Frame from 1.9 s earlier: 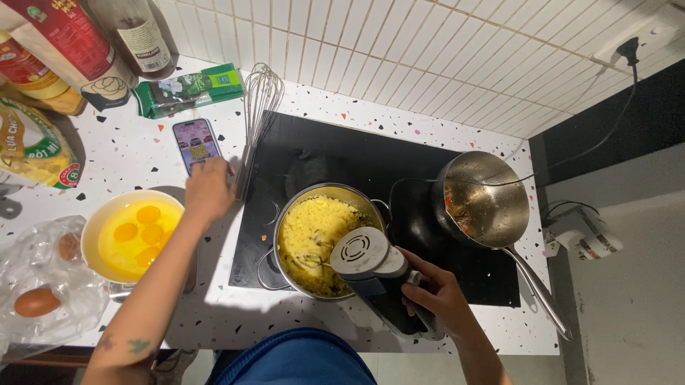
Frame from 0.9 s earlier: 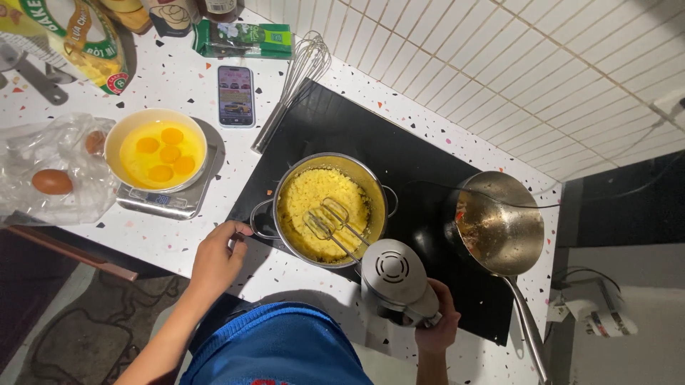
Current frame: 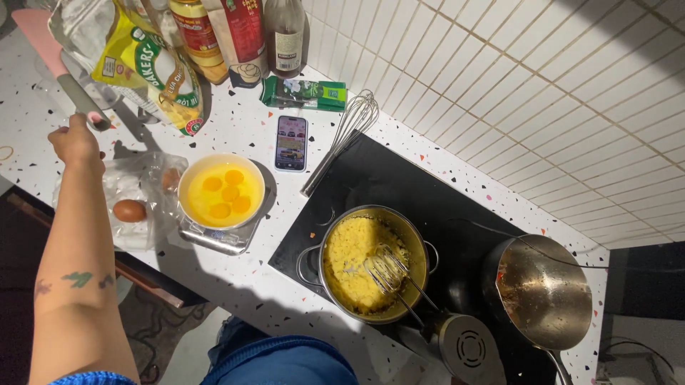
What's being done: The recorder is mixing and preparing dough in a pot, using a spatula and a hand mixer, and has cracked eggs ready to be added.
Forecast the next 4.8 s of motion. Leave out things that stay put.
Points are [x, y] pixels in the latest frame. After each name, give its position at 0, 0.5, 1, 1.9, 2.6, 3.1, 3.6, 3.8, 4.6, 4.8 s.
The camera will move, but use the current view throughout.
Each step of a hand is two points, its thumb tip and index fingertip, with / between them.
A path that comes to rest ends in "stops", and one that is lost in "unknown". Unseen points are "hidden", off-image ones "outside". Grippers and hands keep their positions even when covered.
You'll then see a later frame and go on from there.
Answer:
pink spatula with grey handle: [59, 70] [82, 116] [148, 163] [386, 329] [391, 303] [344, 296] [338, 270] [346, 286] [357, 316] [373, 311]
two-handled steel pot of dough: [374, 264] [374, 264] [374, 264] [374, 264] [368, 258] [368, 257] [364, 244] [364, 244] [366, 250] [363, 253]
left hand: [82, 116]/[66, 125] [72, 90]/[88, 99] [105, 162]/[120, 167] [298, 290]/[300, 293] [312, 258]/[310, 260] [313, 256]/[308, 255] [310, 258]/[302, 261] [311, 258]/[297, 264] [309, 263]/[306, 259] [306, 266]/[303, 262]

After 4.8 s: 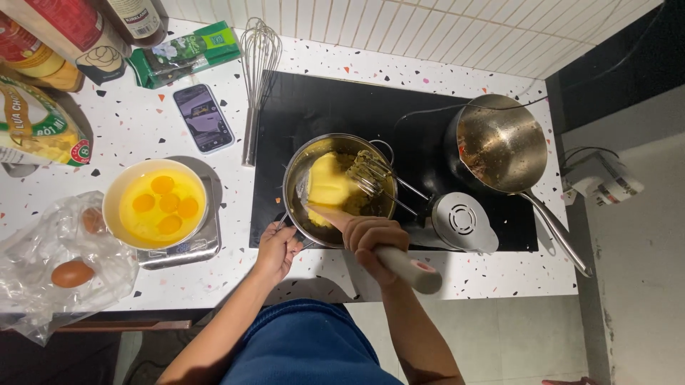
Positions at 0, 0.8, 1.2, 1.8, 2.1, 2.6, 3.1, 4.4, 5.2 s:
pink spatula with grey handle: [371, 242] [352, 253] [358, 223] [363, 240] [344, 234] [367, 228] [389, 257] [351, 251] [389, 226]
right hand: [341, 262]/[350, 263] [341, 272]/[358, 274] [342, 243]/[356, 251] [344, 251]/[354, 261] [327, 247]/[340, 254] [352, 242]/[357, 256] [407, 258]/[397, 267] [319, 274]/[346, 275] [393, 233]/[394, 244]

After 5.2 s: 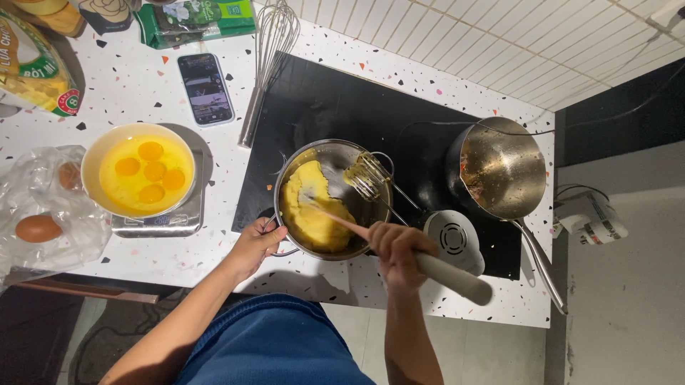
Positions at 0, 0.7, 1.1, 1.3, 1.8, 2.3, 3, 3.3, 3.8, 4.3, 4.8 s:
pink spatula with grey handle: [385, 242] [380, 218] [377, 258] [361, 277] [347, 265] [335, 265] [320, 271] [320, 271] [320, 271] [320, 271] [314, 254]
two-handled steel pot of dough: [333, 199] [329, 202] [317, 224] [312, 226] [314, 225] [312, 216] [272, 221] [286, 225] [290, 223] [294, 214] [291, 213]
left hand: [284, 226]/[271, 230] [280, 232]/[265, 236] [259, 232]/[242, 232] [251, 230]/[234, 230] [253, 226]/[238, 230] [248, 223]/[233, 230] [205, 228]/[204, 235] [217, 228]/[215, 231] [224, 229]/[211, 233] [229, 225]/[215, 229] [228, 224]/[213, 231]
right hand: [389, 251]/[388, 262] [380, 190]/[387, 198] [404, 236]/[402, 245] [398, 262]/[386, 272] [398, 275]/[380, 277] [360, 283]/[363, 280] [357, 211]/[360, 202] [343, 185]/[350, 182] [365, 257]/[368, 257] [339, 248]/[340, 237] [331, 240]/[330, 213]

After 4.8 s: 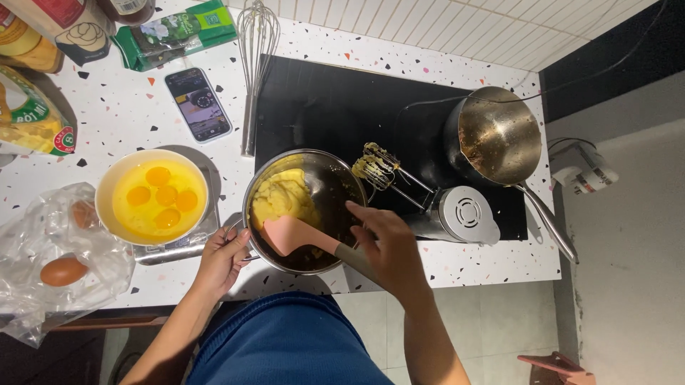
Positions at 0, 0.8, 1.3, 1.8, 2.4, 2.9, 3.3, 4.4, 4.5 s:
pink spatula with grey handle: [334, 248] [310, 263] [364, 204] [323, 235] [410, 219] [402, 229] [404, 227] [369, 241] [374, 240]
two-handled steel pot of dough: [305, 212] [306, 212] [301, 215] [304, 215] [303, 210] [307, 213] [319, 211] stops
left hand: [246, 232]/[232, 241] [244, 233]/[234, 241] [244, 237]/[230, 246] [244, 238]/[232, 246] [241, 234]/[230, 243] [244, 238]/[232, 248] [252, 239]/[241, 251] stops
right hand: [354, 232]/[350, 207] [299, 305]/[311, 289] [412, 189]/[402, 197] [331, 262]/[350, 267] [469, 221]/[451, 233] [429, 204]/[432, 209] [437, 195]/[435, 203] [427, 226]/[412, 242] [434, 224]/[419, 239]

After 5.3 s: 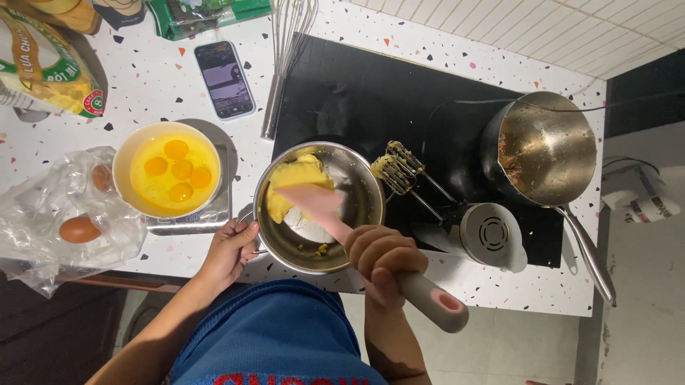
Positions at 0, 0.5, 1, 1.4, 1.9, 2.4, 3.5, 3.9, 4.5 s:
pink spatula with grey handle: [353, 242] [351, 263] [344, 249] [376, 260] [357, 251] [389, 250] [408, 248] [385, 257] [362, 256]
two-handled steel pot of dough: [319, 207] [315, 207] [316, 208] [316, 212] [320, 215] [345, 207] [361, 206] [334, 214] [319, 215]
left hand: [253, 223]/[245, 231] [251, 222]/[240, 232] [255, 223]/[243, 233] [255, 223]/[241, 233] [257, 216]/[236, 199] [301, 188]/[299, 185] [314, 184]/[313, 182] [290, 211]/[301, 207] [133, 246]/[101, 243]
right hand: [351, 281]/[360, 277] [363, 276]/[371, 286] [357, 252]/[365, 268] [396, 260]/[401, 277] [371, 261]/[378, 272] [395, 263]/[408, 275] [407, 269]/[426, 276] [388, 272]/[402, 281] [374, 268]/[383, 278]

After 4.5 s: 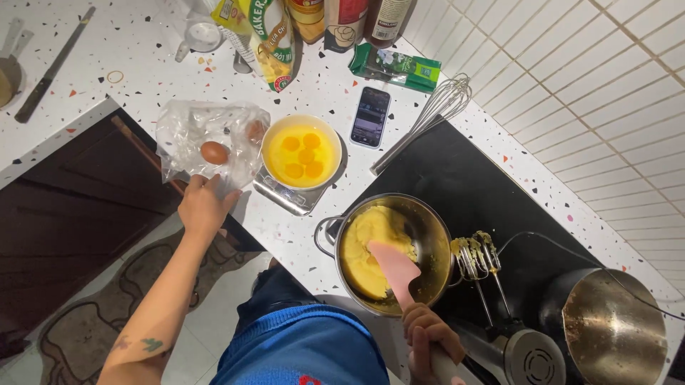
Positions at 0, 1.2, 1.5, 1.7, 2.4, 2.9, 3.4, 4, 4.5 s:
pink spatula with grey handle: [411, 310] [407, 304] [427, 335] [454, 338] [488, 373] [423, 335] [452, 316] [422, 342] [436, 311]
two-handled steel pot of dough: [394, 255] [394, 259] [405, 265] [418, 267] [427, 268] [426, 268] [428, 268] stops
left hand: [234, 193]/[217, 177] [332, 228]/[330, 217] [345, 231]/[344, 232] [355, 235]/[350, 238] [365, 242]/[357, 246] [362, 241]/[353, 246] [364, 241]/[355, 245] stops
right hand: [417, 327]/[418, 341] [399, 321]/[406, 341] [416, 353]/[421, 369] [455, 355]/[448, 361] outside [442, 352]/[430, 358] [477, 352]/[462, 352] [442, 368]/[437, 382] [443, 332]/[440, 345]

